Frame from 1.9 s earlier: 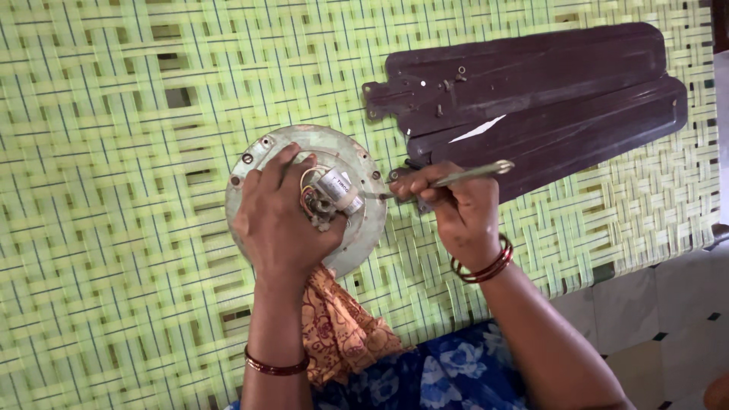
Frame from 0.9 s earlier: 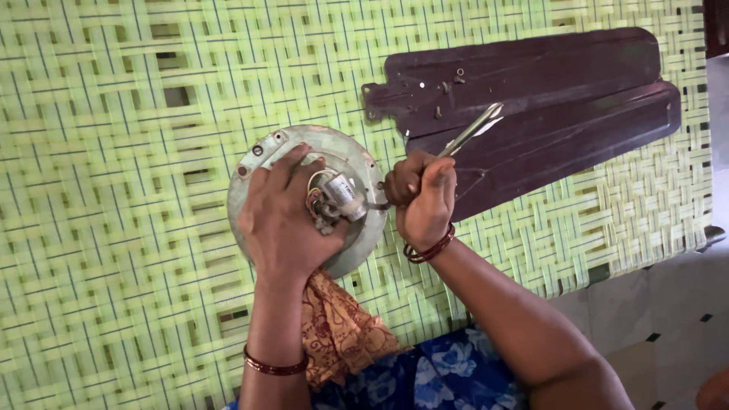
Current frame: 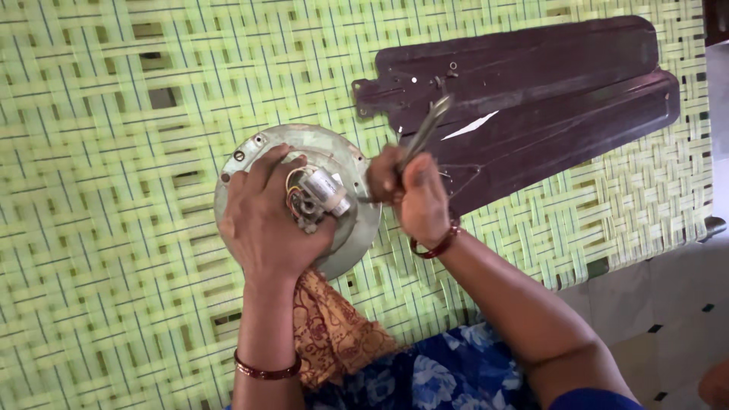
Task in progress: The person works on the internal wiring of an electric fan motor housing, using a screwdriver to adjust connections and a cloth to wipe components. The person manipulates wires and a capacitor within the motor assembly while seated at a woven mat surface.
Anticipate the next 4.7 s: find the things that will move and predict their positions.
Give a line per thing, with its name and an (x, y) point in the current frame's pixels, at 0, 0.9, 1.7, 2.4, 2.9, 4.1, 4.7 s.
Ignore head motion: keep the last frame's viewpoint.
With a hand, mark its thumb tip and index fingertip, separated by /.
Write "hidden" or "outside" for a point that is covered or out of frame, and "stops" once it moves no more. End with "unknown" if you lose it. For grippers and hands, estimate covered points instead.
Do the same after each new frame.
long silver socket wrench: hidden (440, 161) (453, 152) stops
small black-handled screwdriver: hidden (418, 168) (413, 160) (399, 167) (399, 169) (383, 170) (388, 193)
silver cylindrical capacitor with wires: (327, 191) (322, 193) (321, 192) (319, 193) (321, 195) (328, 205) (333, 218)
left hand: (324, 212)/(304, 165) (327, 214)/(297, 163) (321, 215)/(293, 162) (318, 217)/(293, 164) (320, 218)/(294, 166) (321, 229)/(292, 167) (315, 240)/(292, 165)
right hand: (429, 158)/(396, 188) (439, 144)/(449, 167) (410, 167)/(414, 155) (391, 169)/(390, 161) (392, 172)/(390, 164) (379, 177)/(379, 164) (380, 197)/(380, 188)

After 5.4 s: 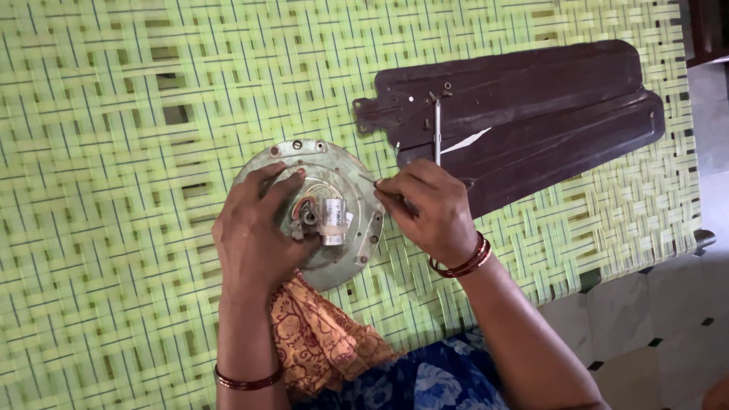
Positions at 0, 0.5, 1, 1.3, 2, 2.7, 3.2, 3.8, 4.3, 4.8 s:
small black-handled screwdriver: (387, 190) (388, 200) (387, 202) (384, 212) (393, 202) (392, 199) (392, 200) (391, 204) (392, 199) (381, 212)
right hand: (381, 194)/(388, 186) (381, 208)/(382, 192) (380, 212)/(383, 199) (370, 230)/(384, 224) (386, 207)/(388, 196) (381, 202)/(389, 196) (380, 203)/(388, 197) (377, 204)/(385, 200) (379, 203)/(388, 197) (366, 208)/(373, 205)

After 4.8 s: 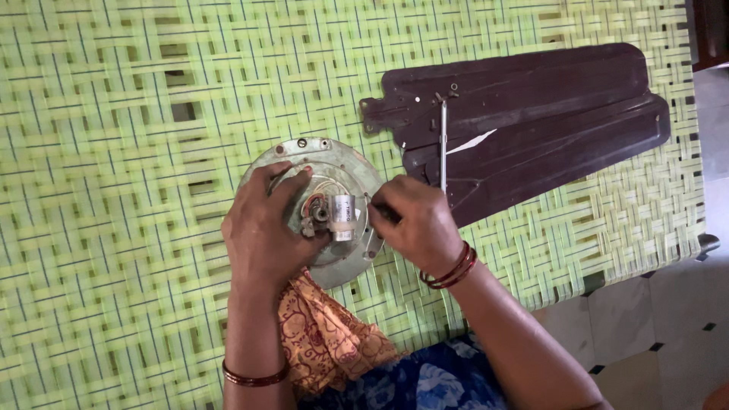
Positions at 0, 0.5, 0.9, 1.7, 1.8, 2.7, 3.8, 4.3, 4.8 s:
small black-handled screwdriver: (385, 211) (403, 171) (401, 184) (394, 200) (390, 200) (391, 195) (398, 204) (401, 201) (394, 220)
left hand: (325, 233)/(305, 176) (324, 232)/(305, 177) (324, 234)/(306, 177) (325, 234)/(304, 176) (325, 232)/(304, 176) (324, 237)/(305, 177) (332, 251)/(307, 182) (324, 250)/(322, 196) (317, 241)/(316, 210)
right hand: (369, 207)/(376, 203) (407, 163)/(405, 168) (390, 181)/(399, 180) (381, 205)/(391, 197) (380, 205)/(396, 204) (381, 200)/(391, 197) (387, 208)/(390, 207) (381, 198)/(387, 197) (382, 221)/(397, 218)

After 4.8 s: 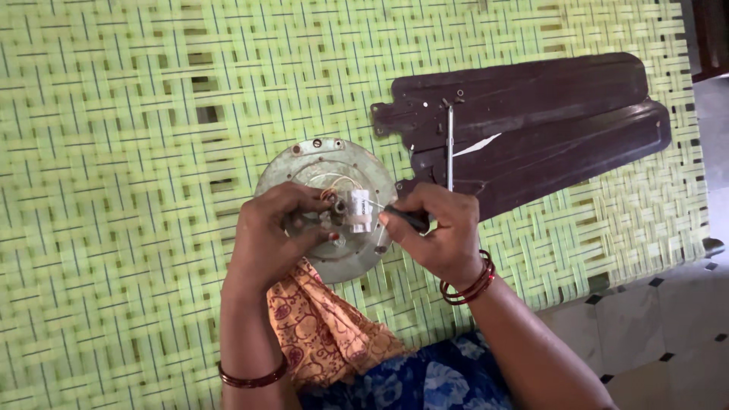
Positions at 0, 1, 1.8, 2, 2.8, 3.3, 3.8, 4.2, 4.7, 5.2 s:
small black-handled screwdriver: (399, 215) (379, 241) (390, 209) (390, 208) (383, 207) (371, 219) (371, 219) (375, 215) (399, 201) (395, 212)
silver cylindrical capacitor with wires: (361, 211) (349, 199) (335, 189) (335, 188) (334, 188) (343, 189) (349, 190) (351, 190) (364, 214) (356, 218)
left hand: (323, 236)/(322, 205) (330, 243)/(318, 218) (339, 237)/(317, 175) (342, 233)/(322, 171) (342, 233)/(321, 171) (350, 236)/(330, 168) (350, 234)/(336, 167) (351, 232)/(338, 168) (334, 233)/(347, 185) (354, 221)/(327, 172)
right hand: (387, 216)/(402, 214) (369, 237)/(377, 241) (385, 217)/(384, 201) (388, 214)/(385, 200) (384, 209)/(380, 196) (367, 222)/(371, 217) (366, 221)/(369, 226) (369, 213)/(367, 211) (379, 204)/(383, 205) (368, 212)/(361, 200)

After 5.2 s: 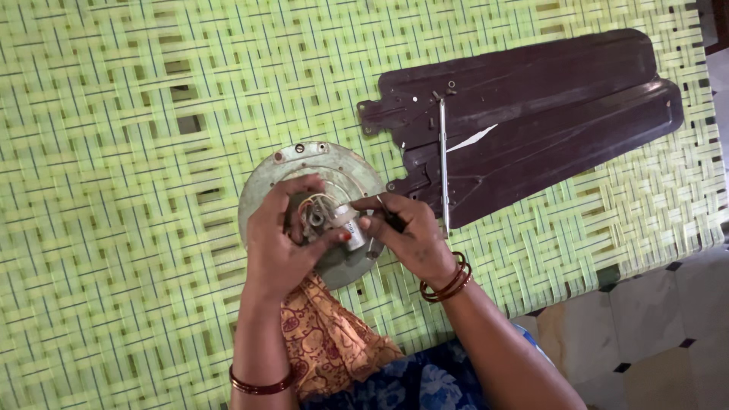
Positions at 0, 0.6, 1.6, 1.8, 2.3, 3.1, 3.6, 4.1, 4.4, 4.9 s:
left hand: (347, 230)/(317, 183) (341, 228)/(320, 189) (342, 236)/(313, 200) (344, 235)/(322, 200) (350, 244)/(334, 195) (334, 242)/(325, 194) (331, 238)/(332, 196) (318, 234)/(334, 194) (319, 235)/(324, 188) (347, 249)/(339, 197)
right hand: (362, 220)/(356, 207) (348, 255)/(352, 196) (355, 220)/(352, 205) (357, 228)/(353, 208) (363, 220)/(364, 207) (375, 205)/(366, 190) (363, 210)/(359, 214) (360, 220)/(354, 199) (348, 245)/(355, 230) (360, 235)/(359, 229)

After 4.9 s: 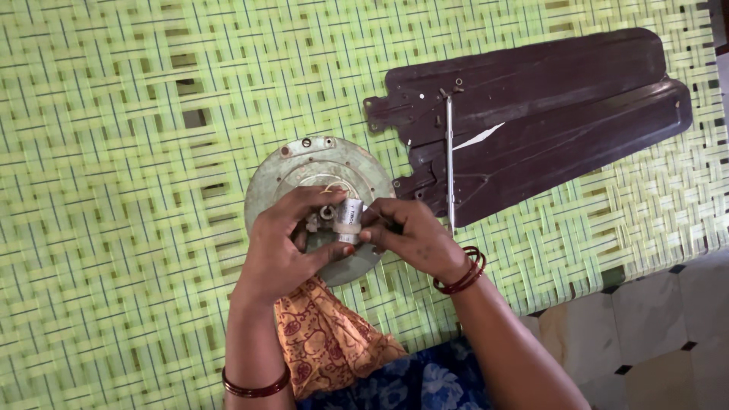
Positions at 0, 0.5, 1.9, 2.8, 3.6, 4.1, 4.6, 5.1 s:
small black-handled screwdriver: (390, 225) (390, 221) (398, 215) (397, 215) (391, 219) (386, 224) (391, 214) (410, 204)
silver cylindrical capacitor with wires: (349, 221) (349, 220) (352, 209) (351, 206) (353, 241) (346, 248) (350, 244) (355, 225)
left hand: (350, 249)/(343, 196) (350, 251)/(342, 197) (353, 236)/(341, 183) (353, 228)/(338, 184) (340, 235)/(331, 202) (351, 232)/(342, 206) (340, 237)/(344, 213) (360, 255)/(339, 196)
right hand: (363, 235)/(362, 229) (376, 223)/(365, 232) (365, 229)/(371, 206) (372, 222)/(369, 205) (362, 229)/(362, 227) (352, 235)/(364, 240) (356, 230)/(353, 209) (379, 209)/(381, 201)

